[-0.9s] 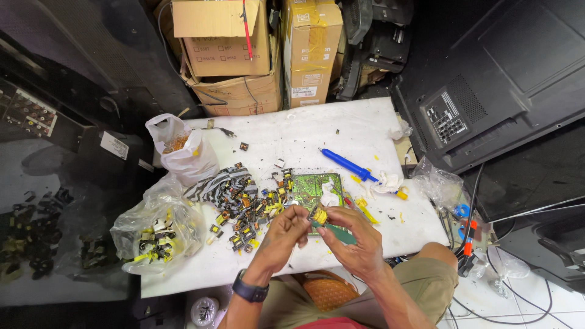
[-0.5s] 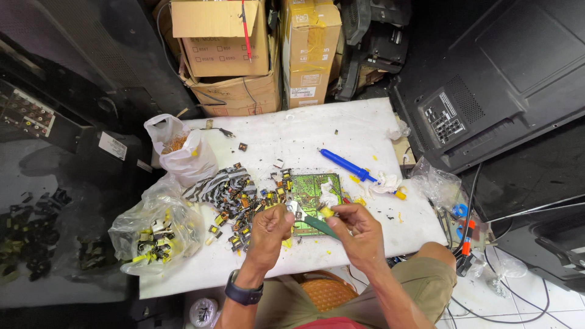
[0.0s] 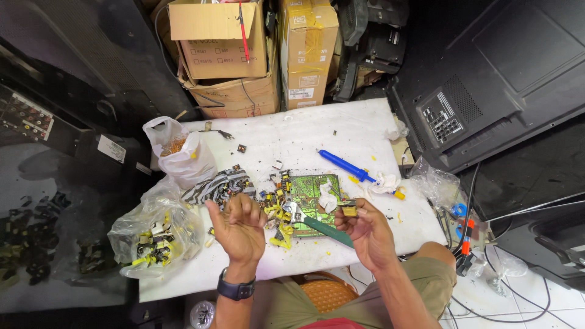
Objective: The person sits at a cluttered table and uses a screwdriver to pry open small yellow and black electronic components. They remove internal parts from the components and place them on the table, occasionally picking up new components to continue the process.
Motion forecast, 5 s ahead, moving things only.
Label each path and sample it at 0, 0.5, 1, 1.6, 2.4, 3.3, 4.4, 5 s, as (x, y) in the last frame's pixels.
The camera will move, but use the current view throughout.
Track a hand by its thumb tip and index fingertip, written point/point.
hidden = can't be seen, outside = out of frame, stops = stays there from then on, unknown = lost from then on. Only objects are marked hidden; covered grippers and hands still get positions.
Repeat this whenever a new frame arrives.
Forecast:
small yellow and black transformer: (348, 209) (299, 225) (303, 229) (317, 225) (325, 234) (326, 231) (331, 230) (333, 226)
left hand: (207, 202)/(234, 223) (235, 203)/(235, 224) (236, 210)/(246, 229) (301, 226)/(302, 225) (300, 232)/(299, 235) (295, 218)/(296, 223) (295, 218)/(295, 220) (308, 222)/(308, 222)
right hand: (358, 213)/(358, 211) (301, 227)/(294, 218) (302, 226)/(301, 225) (316, 220)/(316, 222) (315, 227)/(315, 222) (316, 226)/(315, 221) (313, 224)/(313, 216) (320, 220)/(319, 214)

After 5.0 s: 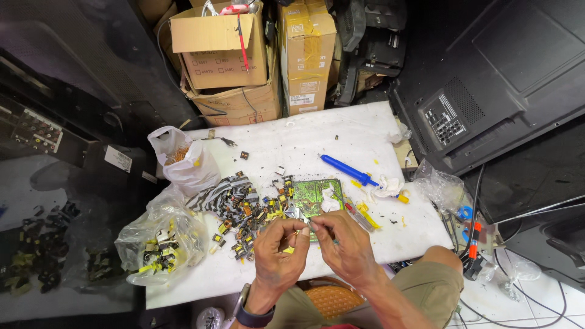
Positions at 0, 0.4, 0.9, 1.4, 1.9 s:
small yellow and black transformer: (329, 233) (340, 229) (328, 224) (329, 216) hidden
left hand: (304, 229)/(304, 229) (294, 226)/(294, 228) (210, 179)/(206, 186) (172, 144)/(177, 140) (219, 154)/(215, 141)
right hand: (316, 227)/(315, 221) (317, 223)/(318, 224) (309, 217)/(310, 219) (311, 209)/(311, 211) (321, 192)/(312, 188)

